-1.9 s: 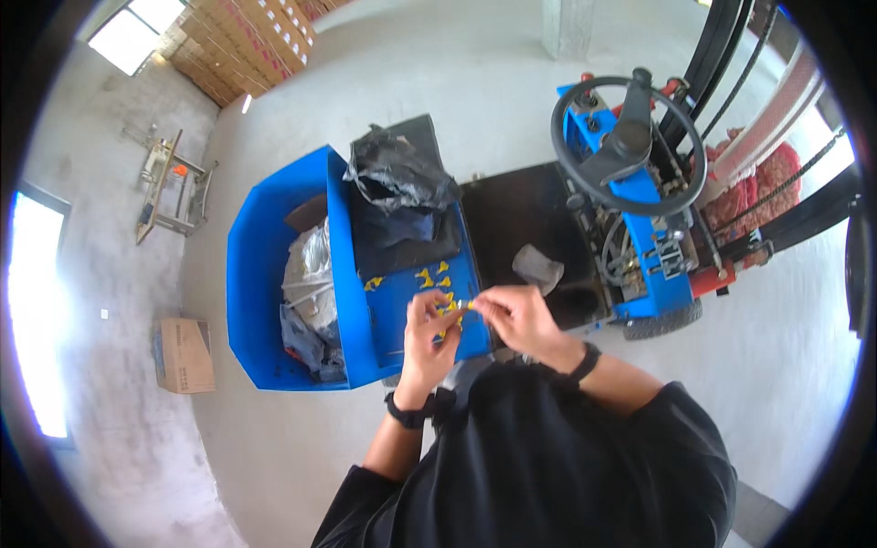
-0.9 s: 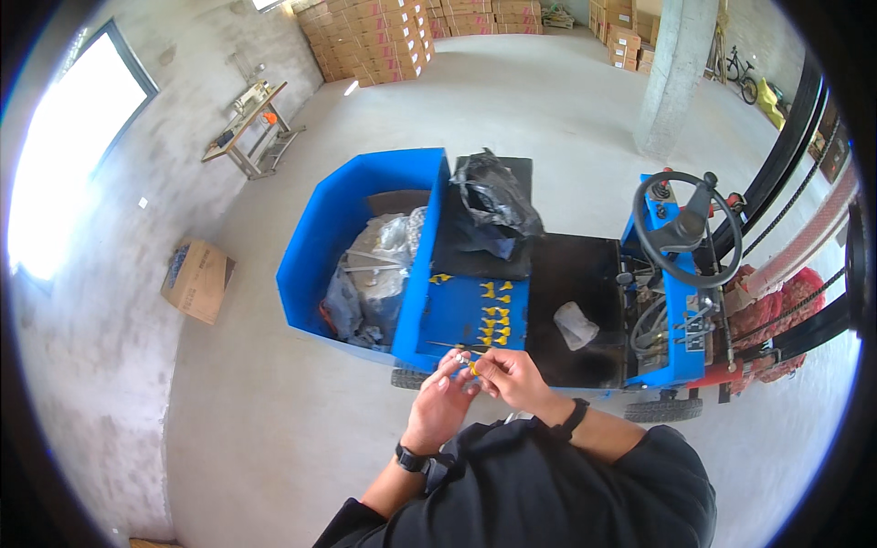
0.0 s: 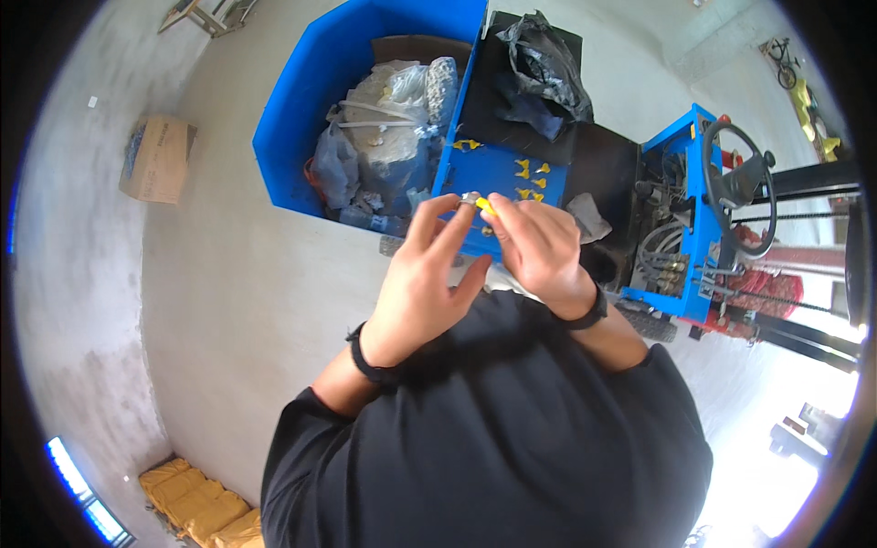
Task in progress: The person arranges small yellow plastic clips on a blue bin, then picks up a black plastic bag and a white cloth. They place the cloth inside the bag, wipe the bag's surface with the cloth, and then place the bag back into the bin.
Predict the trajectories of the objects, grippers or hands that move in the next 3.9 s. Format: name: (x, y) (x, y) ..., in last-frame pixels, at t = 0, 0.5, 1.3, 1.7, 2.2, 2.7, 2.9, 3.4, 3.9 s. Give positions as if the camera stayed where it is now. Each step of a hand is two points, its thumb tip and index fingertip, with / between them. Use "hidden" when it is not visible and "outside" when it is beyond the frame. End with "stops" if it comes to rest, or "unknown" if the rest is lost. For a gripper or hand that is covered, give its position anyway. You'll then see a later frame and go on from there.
metal hose clamp with yellow key: (478, 201) (531, 153) (520, 195) (503, 195) (488, 179) (482, 176) (480, 178) (487, 178) (502, 193)
left hand: (479, 258)/(474, 206) (542, 190)/(544, 133) (529, 187)/(537, 175) (506, 180)/(520, 174) (482, 169)/(498, 159) (475, 164)/(488, 150) (479, 168)/(489, 148) (475, 171)/(477, 158) (501, 182)/(509, 170)
right hand: (489, 212)/(497, 197) (561, 129)/(549, 155) (535, 164)/(533, 189) (525, 189)/(525, 183) (508, 175)/(509, 180) (512, 172)/(508, 156) (499, 180)/(503, 159) (519, 155)/(512, 186) (516, 168)/(523, 199)

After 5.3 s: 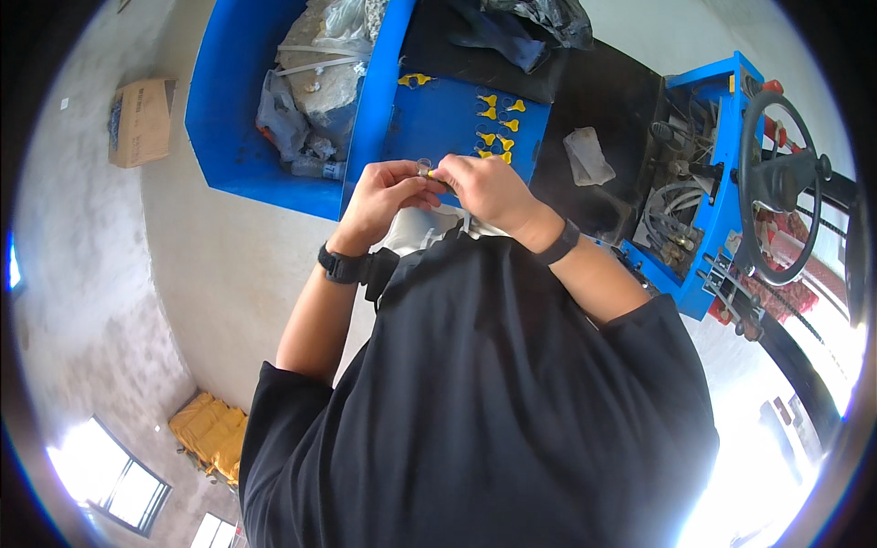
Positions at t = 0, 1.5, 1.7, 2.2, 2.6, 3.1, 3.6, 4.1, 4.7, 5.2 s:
metal hose clamp with yellow key: (422, 79) (422, 79) (435, 86) (426, 106) (442, 115) (465, 155) (512, 175) (558, 201) (573, 195) (569, 199)
left hand: (425, 174)/(434, 175) (425, 105)/(426, 82) (425, 102)/(433, 84) (416, 108)/(414, 103) (425, 112)/(433, 107) (446, 139)/(466, 125) (456, 117)/(475, 126) (483, 140)/(488, 162) (489, 153)/(490, 153) (490, 143)/(488, 150)
right hand: (440, 178)/(446, 177) (561, 223)/(559, 227) (565, 238)/(563, 241) (560, 217)/(557, 220) (503, 165)/(509, 149) (479, 167)/(472, 145) (504, 168)/(509, 148) (523, 188)/(525, 181) (514, 176)/(517, 157) (515, 180)/(534, 167)

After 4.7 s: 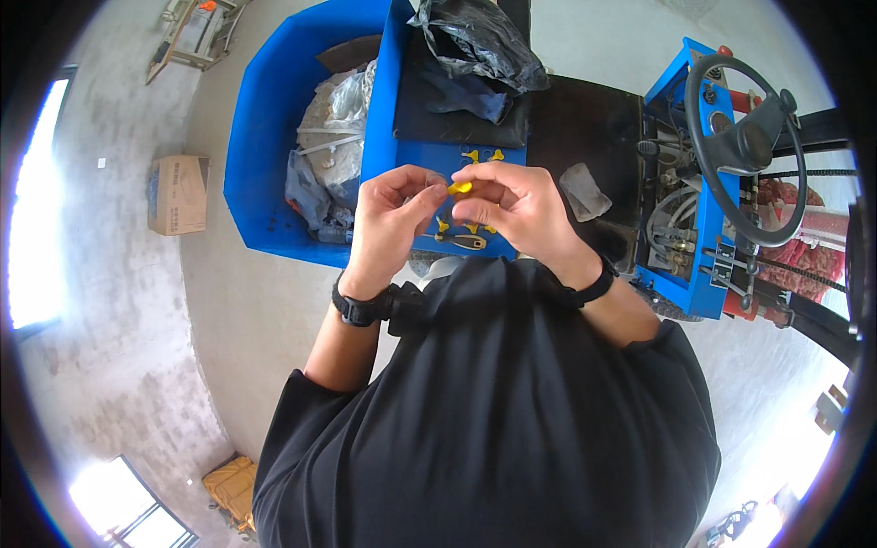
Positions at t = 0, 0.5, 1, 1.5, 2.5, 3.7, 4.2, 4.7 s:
metal hose clamp with yellow key: (458, 188) (457, 193) (459, 197) (459, 190) (462, 202) hidden (447, 212) (440, 211)
left hand: (440, 189)/(444, 189) (441, 181)/(445, 188) (453, 183)/(458, 193) (452, 173)/(455, 185) (448, 183)/(452, 192) (445, 193)/(451, 201) (438, 195)/(443, 201) (436, 201)/(434, 198)
right hand: (458, 201)/(460, 187) (454, 202)/(478, 192) (458, 201)/(474, 197) (460, 191)/(473, 213) (456, 213)/(471, 198) (448, 220)/(469, 213) (447, 199)/(454, 223) (507, 204)/(506, 210)

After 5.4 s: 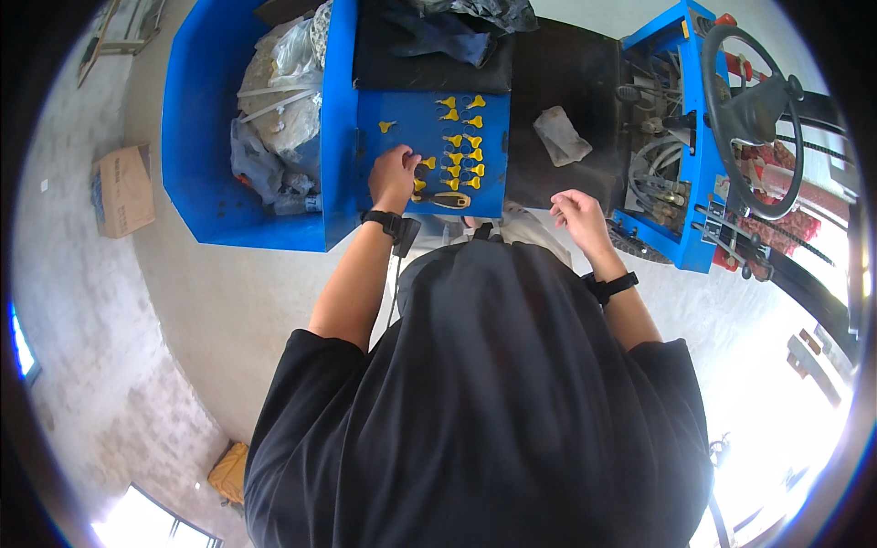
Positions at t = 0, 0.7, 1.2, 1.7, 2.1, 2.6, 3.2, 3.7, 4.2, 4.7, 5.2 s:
metal hose clamp with yellow key: (386, 126) (386, 126) (385, 123) (432, 163) (414, 169) (318, 229) (248, 256) (225, 258) (418, 283) (493, 298) (458, 250)
left hand: (419, 158)/(410, 153) (423, 179)/(412, 183) (395, 131)/(391, 121) (431, 133)/(431, 143) (405, 154)/(412, 158) (333, 218)/(330, 205) (275, 234)/(270, 229) (235, 225)/(230, 225) (399, 239)/(398, 234) (479, 267)/(477, 265) (453, 233)/(457, 235)
right hand: (558, 198)/(552, 202) (543, 196)/(538, 199) (553, 201)/(548, 202) (438, 168)/(438, 144) (422, 179)/(430, 167) (351, 224)/(355, 213) (297, 233)/(318, 230) (194, 495)/(183, 481) (286, 514)/(277, 500) (486, 302)/(496, 286) (464, 245)/(472, 251)

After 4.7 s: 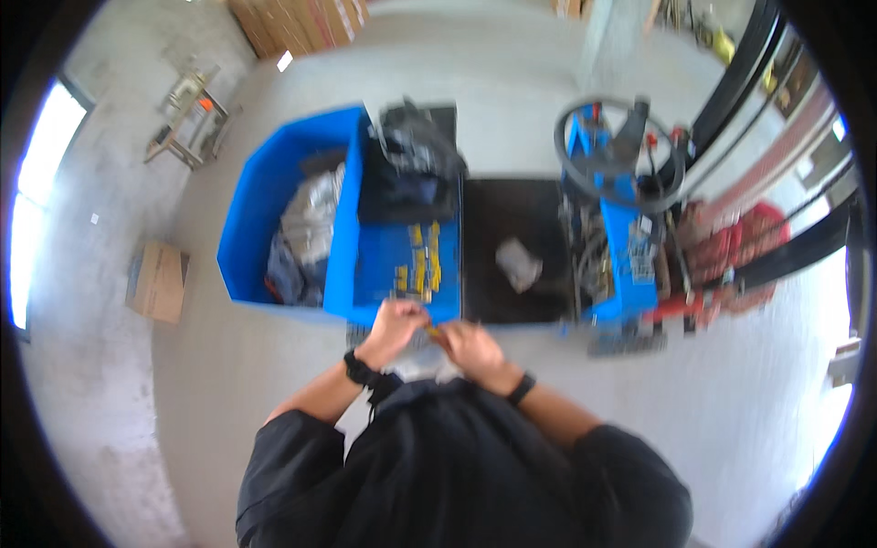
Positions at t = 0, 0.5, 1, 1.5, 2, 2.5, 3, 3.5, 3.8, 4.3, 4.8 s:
metal hose clamp with yellow key: (432, 330) (418, 315) (421, 270) (411, 271) hidden hidden hidden hidden hidden (394, 256) (394, 256)
metal hose clamp with yellow key: hidden hidden hidden hidden (396, 247) (385, 239) (370, 245) (383, 237) (389, 241) (404, 269) (409, 256)
left hand: (426, 318)/(426, 320) (413, 307)/(416, 310) (412, 267)/(413, 268) (408, 263)/(403, 263) (390, 231)/(403, 225) (376, 241)/(384, 236) (362, 236)/(371, 240) (373, 236)/(380, 228) (383, 235)/(386, 256) (402, 262)/(399, 277) (406, 255)/(408, 252)
right hand: (433, 344)/(439, 331) (418, 309)/(427, 319) (421, 270)/(422, 289) (465, 279)/(465, 291) (400, 255)/(403, 238) (383, 240)/(389, 238) (374, 245)/(365, 238) (386, 237)/(390, 236) (392, 250)/(390, 245) (409, 270)/(410, 263) (413, 253)/(408, 266)

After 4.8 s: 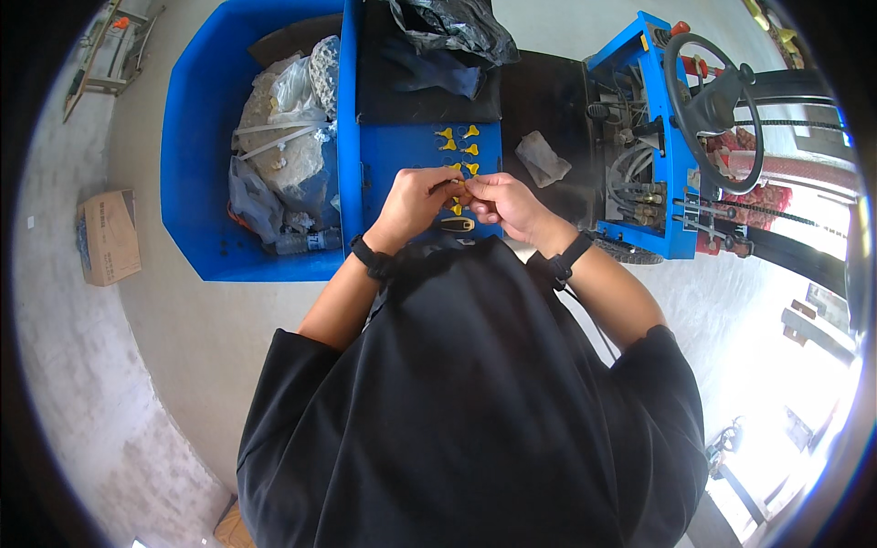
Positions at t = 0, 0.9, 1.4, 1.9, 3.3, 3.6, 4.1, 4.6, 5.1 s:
metal hose clamp with yellow key: (459, 182) (445, 169) (422, 159) hidden (427, 160) (427, 160) (427, 160) (427, 160) hidden
black plastic bag: (455, 27) (455, 27) (455, 27) (455, 27) (458, 64) (474, 72) (455, 105) (459, 98) (545, 123)
white cloth: (543, 159) (543, 159) (543, 159) (543, 159) (543, 159) (543, 159) (543, 159) (543, 159) (561, 168)
left hand: (460, 186)/(462, 180) (438, 168)/(438, 166) (415, 151)/(411, 153) (440, 183)/(424, 148) (407, 98)/(381, 67) (420, 104)/(397, 81) (408, 152)/(400, 134) (422, 143)/(420, 137) (475, 198)/(478, 174)
right hand: (467, 180)/(459, 198) (478, 190)/(481, 201) (520, 216)/(519, 218) (490, 203)/(491, 173) (493, 126)/(486, 110) (492, 128)/(504, 87) (512, 185)/(512, 159) (555, 243)/(553, 243) (557, 195)/(555, 185)

